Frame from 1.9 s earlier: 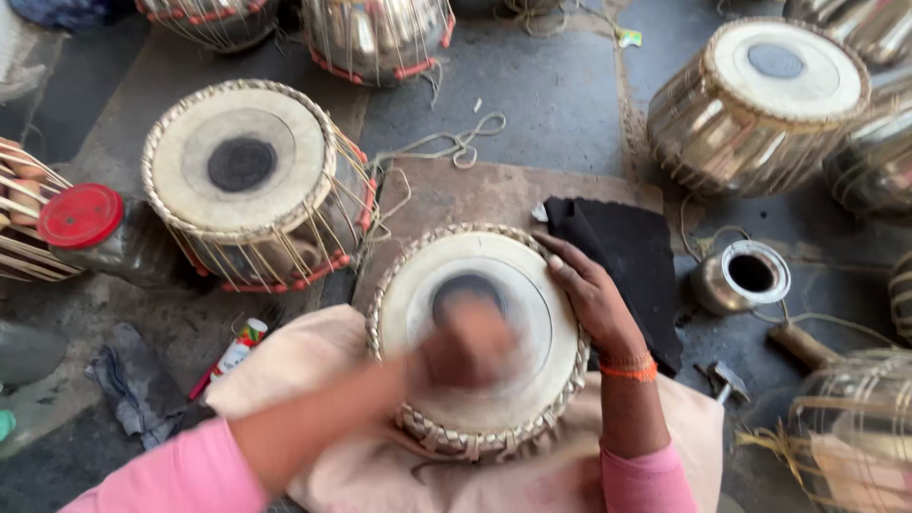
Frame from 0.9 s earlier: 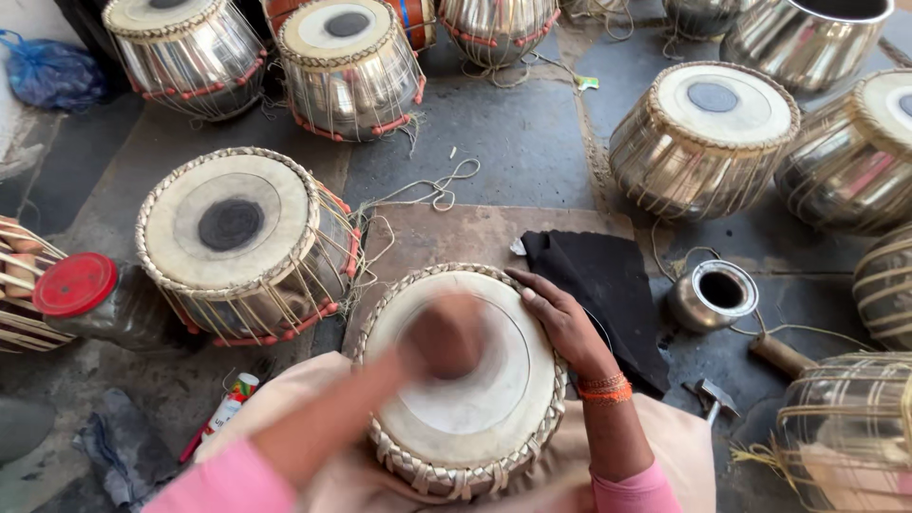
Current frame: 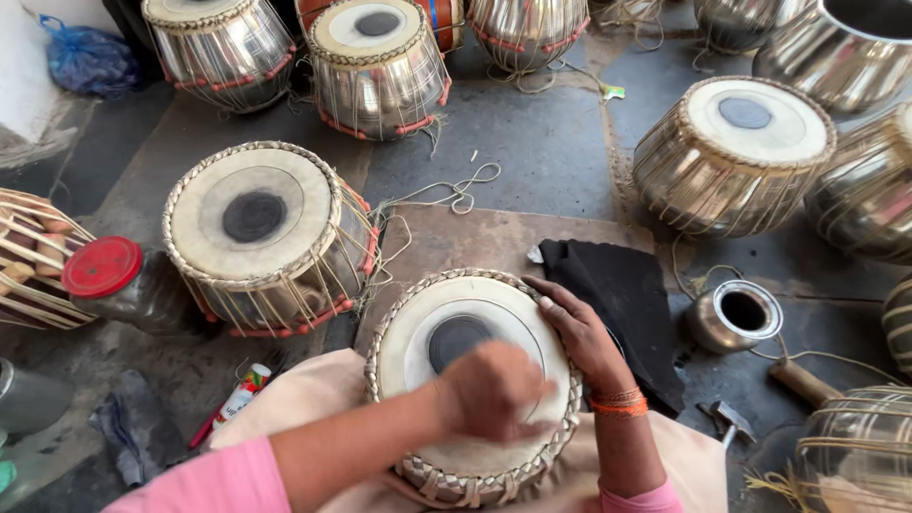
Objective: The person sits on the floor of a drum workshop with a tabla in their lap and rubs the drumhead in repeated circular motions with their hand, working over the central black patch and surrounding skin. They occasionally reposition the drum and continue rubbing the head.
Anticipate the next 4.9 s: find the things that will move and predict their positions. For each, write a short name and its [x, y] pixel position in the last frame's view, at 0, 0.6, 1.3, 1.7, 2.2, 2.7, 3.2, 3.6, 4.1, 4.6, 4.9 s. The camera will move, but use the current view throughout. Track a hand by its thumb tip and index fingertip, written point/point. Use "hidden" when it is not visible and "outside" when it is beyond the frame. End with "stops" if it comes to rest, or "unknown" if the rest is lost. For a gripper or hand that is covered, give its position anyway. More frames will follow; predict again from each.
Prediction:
left hand: [521, 364]/[516, 341] [521, 344]/[514, 317] [522, 336]/[514, 310] [516, 328]/[522, 301] [524, 330]/[509, 307] [534, 348]/[518, 321] [524, 348]/[517, 332] [531, 327]/[533, 314] [536, 301]/[546, 286] [533, 302]/[528, 295] [504, 324]/[493, 319]

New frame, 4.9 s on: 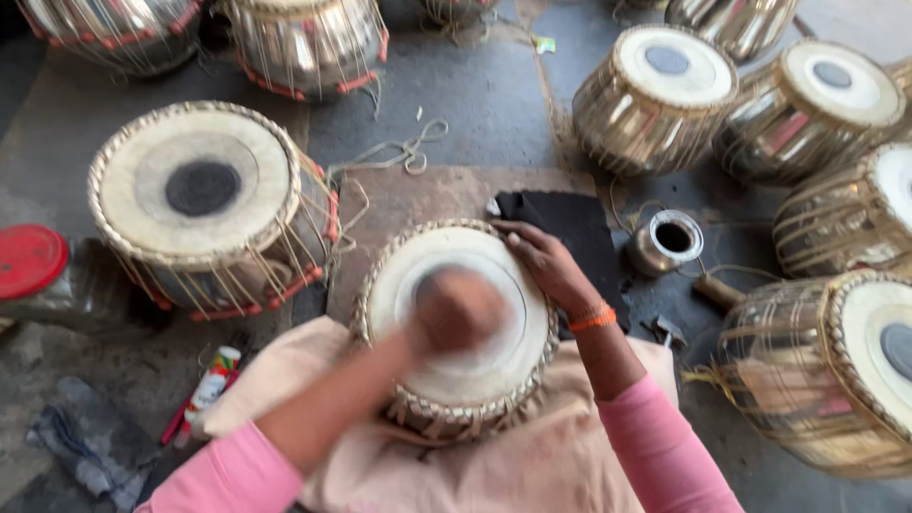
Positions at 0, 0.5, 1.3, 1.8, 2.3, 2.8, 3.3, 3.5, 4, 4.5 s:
left hand: [473, 272]/[462, 270] [480, 281]/[461, 268] [484, 295]/[472, 287] [461, 256]/[450, 252] [475, 284]/[467, 276] [471, 296]/[465, 288] [476, 297]/[471, 289] [470, 283]/[465, 274] [476, 321]/[476, 311] [457, 295]/[457, 285]

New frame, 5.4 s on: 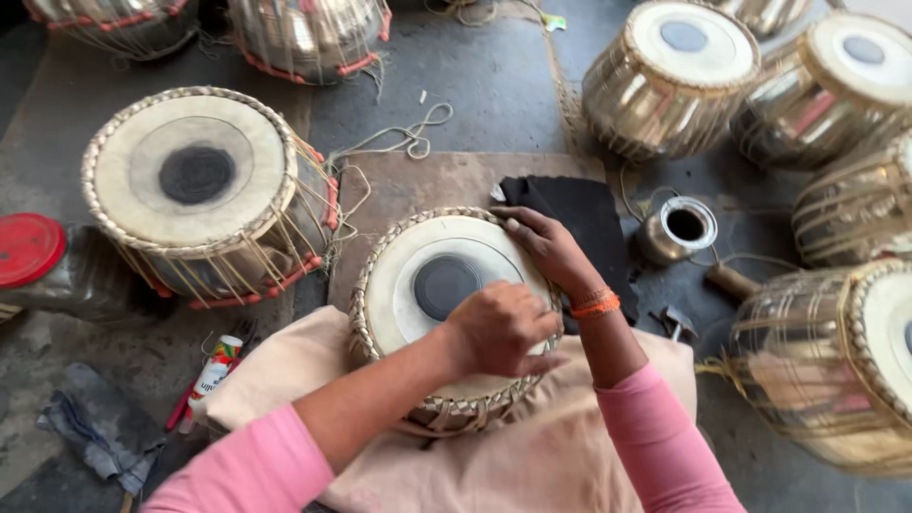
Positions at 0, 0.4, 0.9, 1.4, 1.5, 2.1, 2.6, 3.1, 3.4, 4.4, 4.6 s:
tabla drum with braided rim and grey-black centre patch: [456, 318] [457, 320] [473, 327] [477, 327] [472, 328] [475, 324] [474, 327] [476, 325] [472, 323] [455, 330] [453, 331]
left hand: [489, 267]/[495, 258] [487, 220]/[472, 167] [442, 229]/[441, 219] [444, 232]/[445, 218] [443, 233]/[446, 218] [442, 235]/[443, 219] [451, 235]/[456, 218] [448, 236]/[449, 220] [446, 235]/[451, 223] [436, 228]/[446, 232] [435, 228]/[445, 227]
right hand: [507, 227]/[493, 215] [469, 282]/[481, 254] [462, 272]/[474, 269] [441, 337]/[453, 326] [450, 293]/[464, 285] [433, 349]/[443, 329] [436, 298]/[449, 277] [420, 392]/[425, 356] [415, 444]/[412, 399] [423, 366]/[424, 334] [438, 305]/[456, 275]

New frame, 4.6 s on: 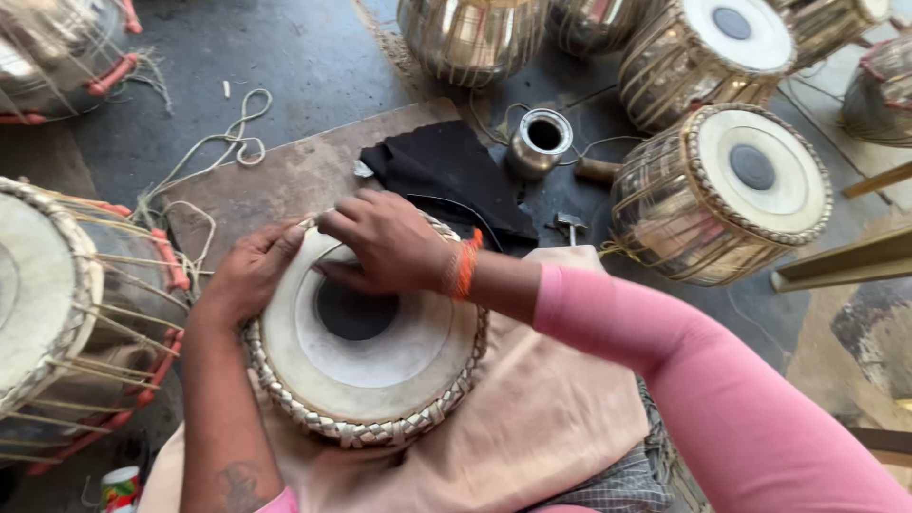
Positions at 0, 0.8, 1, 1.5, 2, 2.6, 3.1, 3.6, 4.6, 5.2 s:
tabla drum with braided rim and grey-black centre patch: [366, 329] [373, 329] [373, 330] [387, 320] stops
right hand: [339, 314]/[342, 275] [350, 371]/[328, 338] [334, 300]/[326, 264] [362, 383]/[333, 347] [369, 349]/[361, 323] [397, 363]/[364, 346] [377, 311]/[368, 287] [384, 367]/[360, 341] [359, 339]/[355, 307] [349, 363]/[341, 320]

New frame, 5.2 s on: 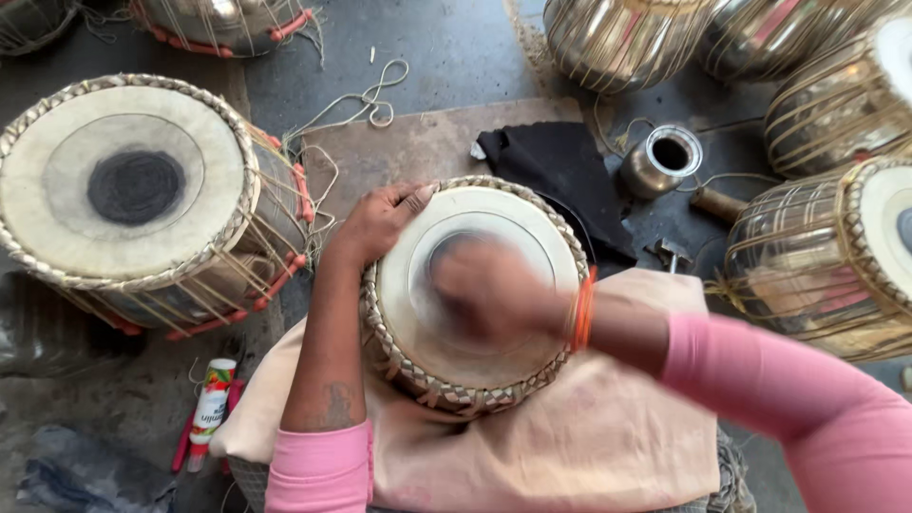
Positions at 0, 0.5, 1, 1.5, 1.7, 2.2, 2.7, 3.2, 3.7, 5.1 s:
left hand: [428, 194]/[432, 190] [422, 189]/[426, 189] [418, 187]/[421, 197] [414, 185]/[428, 193] [412, 185]/[428, 190] [414, 183]/[431, 187] [414, 183]/[427, 191] [414, 184]/[429, 190] [420, 201]/[426, 189] [418, 188]/[433, 193]
right hand: [442, 327]/[442, 286] [439, 281]/[439, 245] [433, 273]/[423, 244] [415, 284]/[414, 258] [409, 293]/[407, 271] [403, 280]/[401, 255] [431, 303]/[408, 281] [424, 281]/[424, 246] [420, 283]/[412, 256] [419, 310]/[412, 289]

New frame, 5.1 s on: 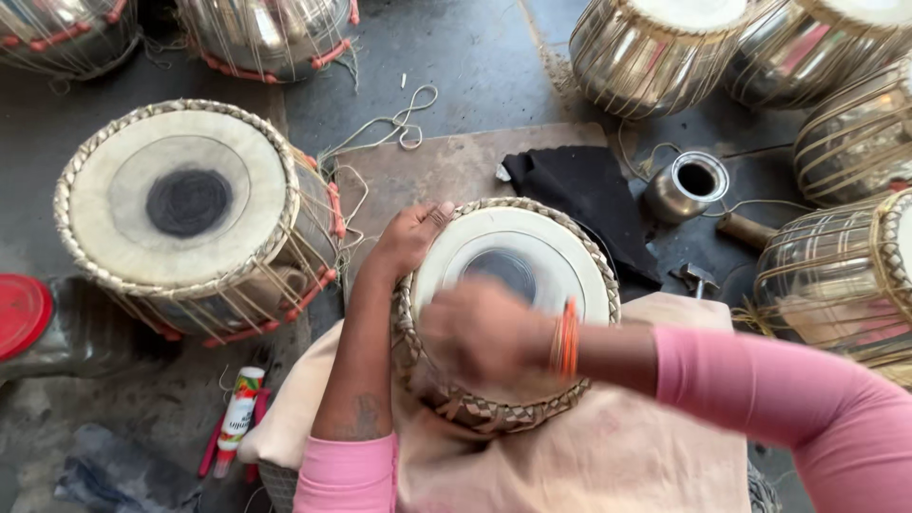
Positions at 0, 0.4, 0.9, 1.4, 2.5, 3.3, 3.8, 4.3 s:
right hand: [447, 326]/[441, 305] [448, 317]/[435, 300] [441, 281]/[427, 263] [455, 327]/[455, 306] [483, 296]/[498, 267] [480, 281]/[505, 260] [473, 308]/[491, 280] [469, 321]/[486, 291]

